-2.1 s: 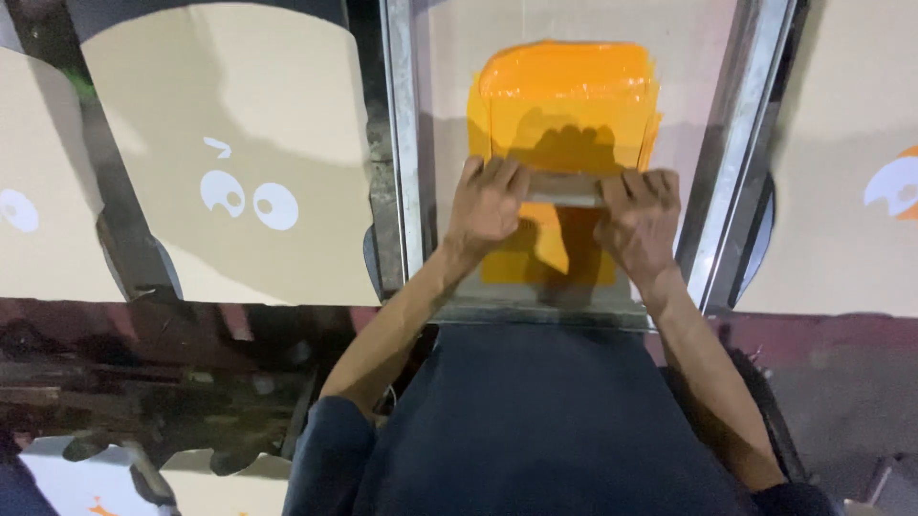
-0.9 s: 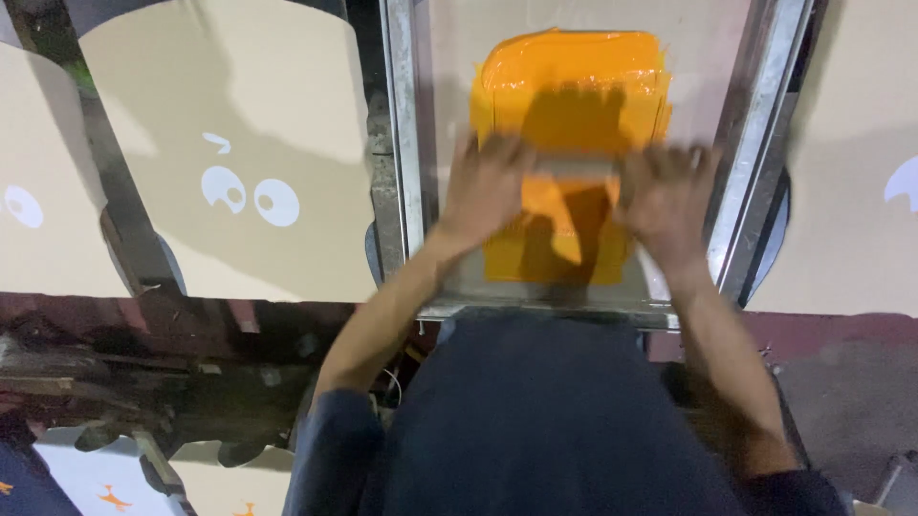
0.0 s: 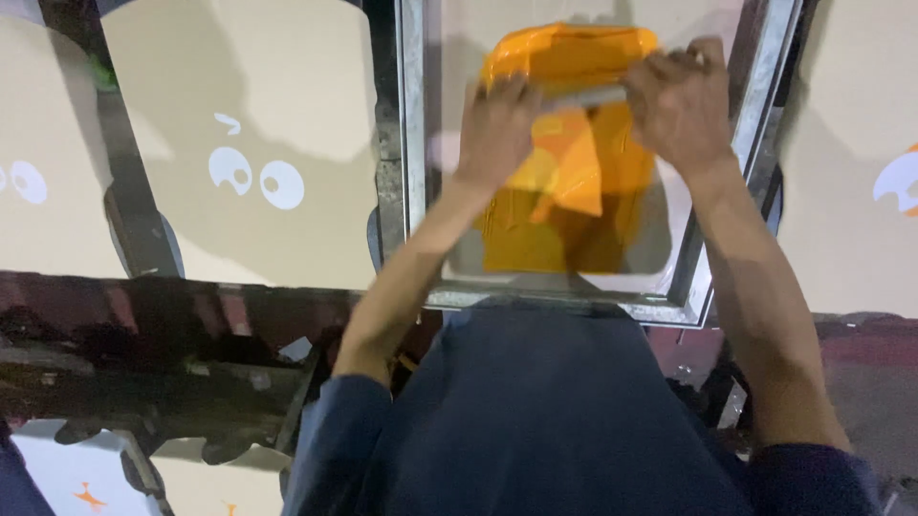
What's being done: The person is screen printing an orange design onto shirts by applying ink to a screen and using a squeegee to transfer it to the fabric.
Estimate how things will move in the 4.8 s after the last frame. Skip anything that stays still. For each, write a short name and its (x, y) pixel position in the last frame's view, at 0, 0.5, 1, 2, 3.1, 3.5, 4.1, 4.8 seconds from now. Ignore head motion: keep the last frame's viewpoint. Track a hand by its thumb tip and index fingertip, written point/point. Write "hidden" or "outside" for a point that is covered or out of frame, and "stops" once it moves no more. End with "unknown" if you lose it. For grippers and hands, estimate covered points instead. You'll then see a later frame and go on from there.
wooden squeegee: (585, 99) (569, 223) (562, 128) (571, 154) (588, 95) (571, 190) (575, 231) (612, 98)
left hand: (526, 125)/(532, 117) (539, 190)/(540, 196) (498, 143)/(510, 136) (522, 147)/(538, 147) (523, 100)/(536, 90) (523, 179)/(524, 179) (520, 232)/(531, 220) (430, 151)/(416, 127)
right hand: (633, 93)/(635, 105) (603, 235)/(606, 243) (616, 114)/(611, 131) (624, 152)/(615, 156) (639, 99)/(640, 105) (612, 187)/(609, 192) (622, 250)/(618, 238) (661, 127)/(670, 122)

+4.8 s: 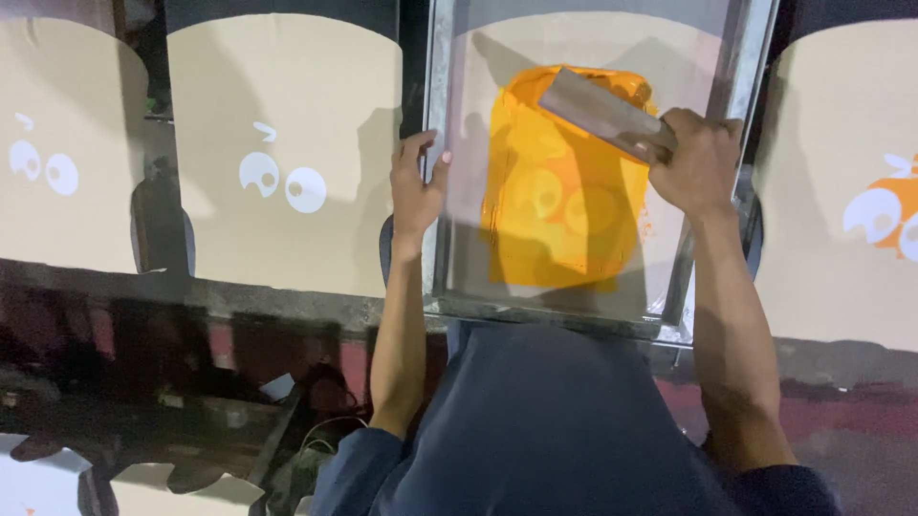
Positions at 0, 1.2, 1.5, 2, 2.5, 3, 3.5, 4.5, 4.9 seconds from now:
wooden squeegee: (608, 118) (673, 168) (619, 170) (580, 136) (565, 113) (497, 95) (479, 150) (463, 215) (485, 103)
metal-framed printing screen with orange ink: (574, 143) (574, 145) (529, 151) (481, 131) (474, 113) (489, 117) stops
left hand: (446, 151)/(435, 131) (413, 183)/(405, 166) (380, 195)/(358, 172) (346, 166)/(325, 151) (338, 119)/(325, 115) (345, 89)/(335, 74) (447, 138)/(445, 144) (420, 198)/(429, 209) (439, 99)/(450, 95)
right hand: (651, 144)/(659, 139) (676, 207)/(693, 179) (635, 205)/(658, 196) (587, 174)/(613, 166) (570, 148)/(594, 133) (536, 102)/(537, 103) (519, 154)/(515, 149) (501, 221)/(502, 220) (537, 102)/(527, 102)

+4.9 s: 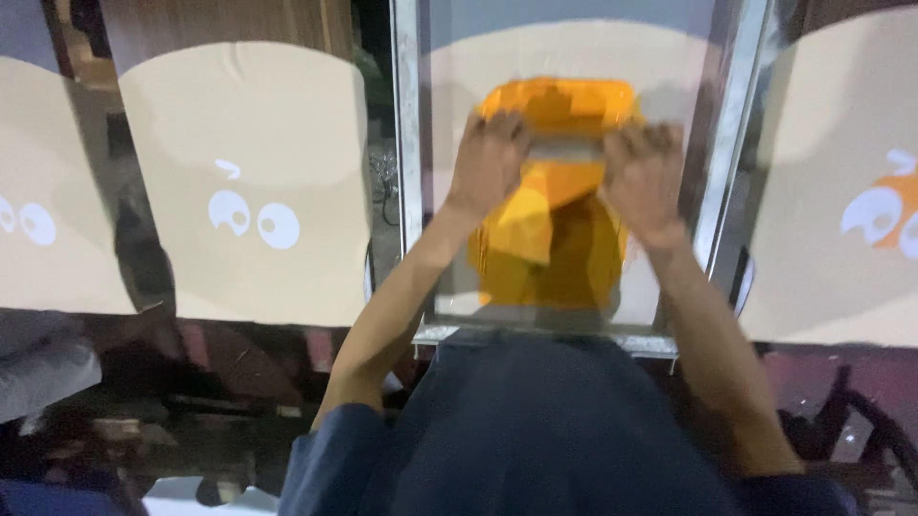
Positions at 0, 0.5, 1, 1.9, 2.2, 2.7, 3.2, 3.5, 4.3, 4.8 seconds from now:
wooden squeegee: (564, 149) (566, 188) (557, 210) (577, 135) (557, 221) (573, 134) (553, 262) (576, 132) (548, 281) (605, 215)
left hand: (512, 145)/(524, 141) (517, 186)/(524, 186) (511, 199)/(518, 207) (525, 137)/(523, 134) (514, 215)/(525, 207) (523, 125)/(526, 131) (516, 248)/(519, 257) (519, 136)/(522, 137) (509, 273)/(514, 273) (418, 190)/(401, 172)
right hand: (622, 146)/(612, 148) (618, 193)/(613, 197) (604, 204)/(598, 211) (628, 133)/(621, 139) (604, 220)/(597, 214) (623, 130)/(620, 139) (589, 250)/(589, 261) (631, 146)/(621, 139) (583, 269)/(586, 277) (632, 253)/(648, 253)

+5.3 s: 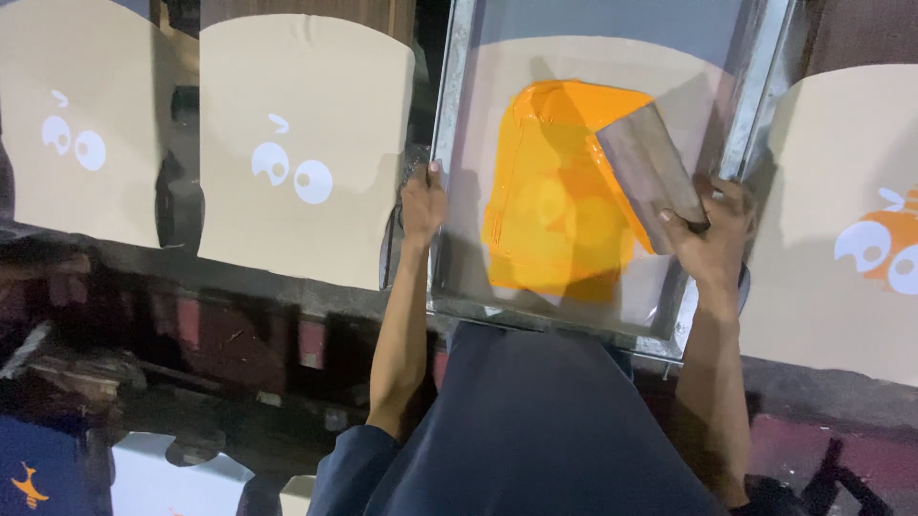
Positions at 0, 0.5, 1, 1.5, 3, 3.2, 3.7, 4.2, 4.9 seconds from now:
wooden squeegee: (650, 176) (673, 190) (463, 176) (357, 154) (305, 101) (285, 94) (278, 156) (296, 93) (299, 109)
metal-framed printing screen with orange ink: (581, 155) (585, 159) (401, 150) (300, 133) (289, 112) (280, 111) stops
left hand: (429, 164)/(437, 178) (427, 163)/(433, 167) (264, 158)/(264, 148) (163, 136)/(178, 141) (182, 50)/(162, 41) (184, 46)/(155, 14) (246, 143)/(262, 146) (268, 93)/(271, 91) (267, 115)/(273, 108)
right hand: (664, 209)/(678, 195) (670, 225)/(686, 205) (467, 199)/(483, 185) (359, 182)/(377, 177) (339, 103)/(327, 98) (327, 108)/(312, 97) (302, 156)/(304, 164) (327, 99)/(321, 99) (337, 139)/(328, 122)

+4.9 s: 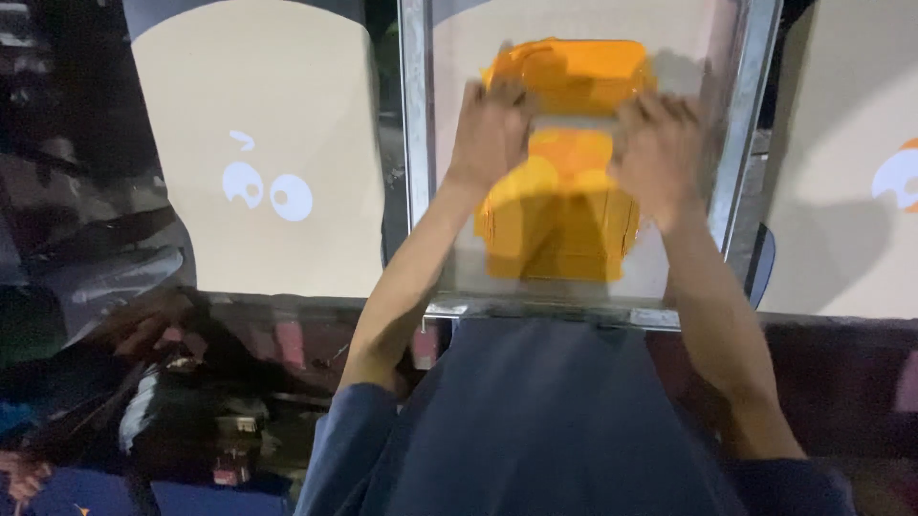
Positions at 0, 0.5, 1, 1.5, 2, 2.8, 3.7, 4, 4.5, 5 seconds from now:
wooden squeegee: (572, 123) (560, 236) (563, 131) (562, 215) (561, 186) (565, 151) (566, 157) (554, 236) (594, 204) (651, 193)
left hand: (522, 136)/(525, 126) (517, 229)/(524, 228) (519, 115)/(527, 121) (517, 213)/(525, 205) (515, 191)/(527, 183) (521, 152)/(531, 151) (515, 161)/(525, 154) (512, 238)/(521, 234) (510, 190)/(492, 145) (413, 170)/(406, 168)
right hand: (628, 154)/(622, 136) (605, 210)/(607, 215) (608, 121)/(613, 119) (604, 210)/(606, 219) (604, 186)/(601, 191) (600, 150)/(612, 156) (610, 161)/(607, 158) (600, 235)/(596, 246) (616, 235)/(648, 234) (652, 212)/(674, 227)

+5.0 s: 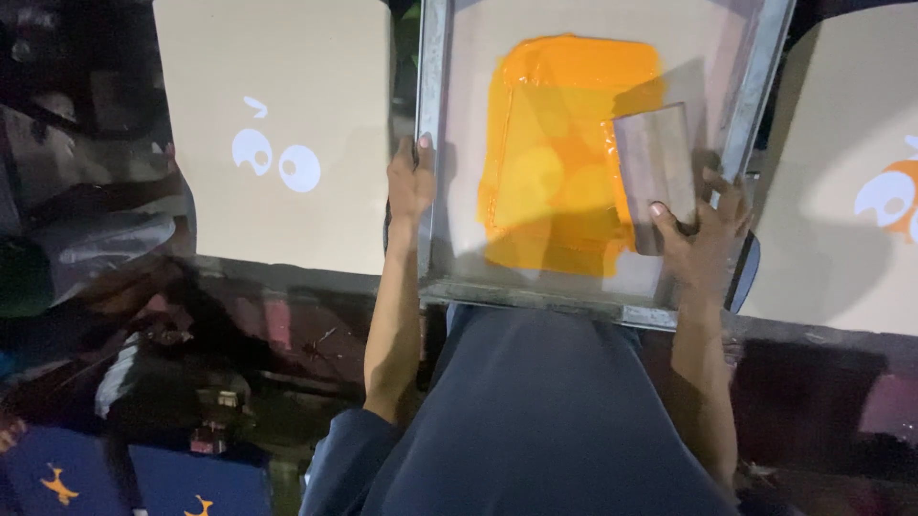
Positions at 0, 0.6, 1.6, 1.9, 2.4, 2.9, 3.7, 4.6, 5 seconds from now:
wooden squeegee: (654, 178) (669, 181) (686, 183) (681, 164) (654, 152) (585, 111) (594, 100) (604, 90) (589, 123)
metal-framed printing screen with orange ink: (577, 122) (554, 130) (574, 135) (562, 121) (576, 131) (585, 128) stops
left hand: (423, 137)/(415, 137) (405, 144)/(401, 137) (466, 164)/(436, 159) (447, 139)/(422, 130) (462, 133)/(434, 127) (534, 125)/(540, 83) (538, 101)/(560, 88) (557, 105)/(565, 87) (547, 138)/(556, 130)
right hand: (654, 197)/(673, 213) (651, 212)/(690, 178) (687, 210)/(704, 199) (673, 195)/(690, 185) (652, 174)/(688, 171) (631, 122)/(625, 109) (641, 109)/(637, 97) (644, 92)/(644, 92) (627, 130)/(629, 134)

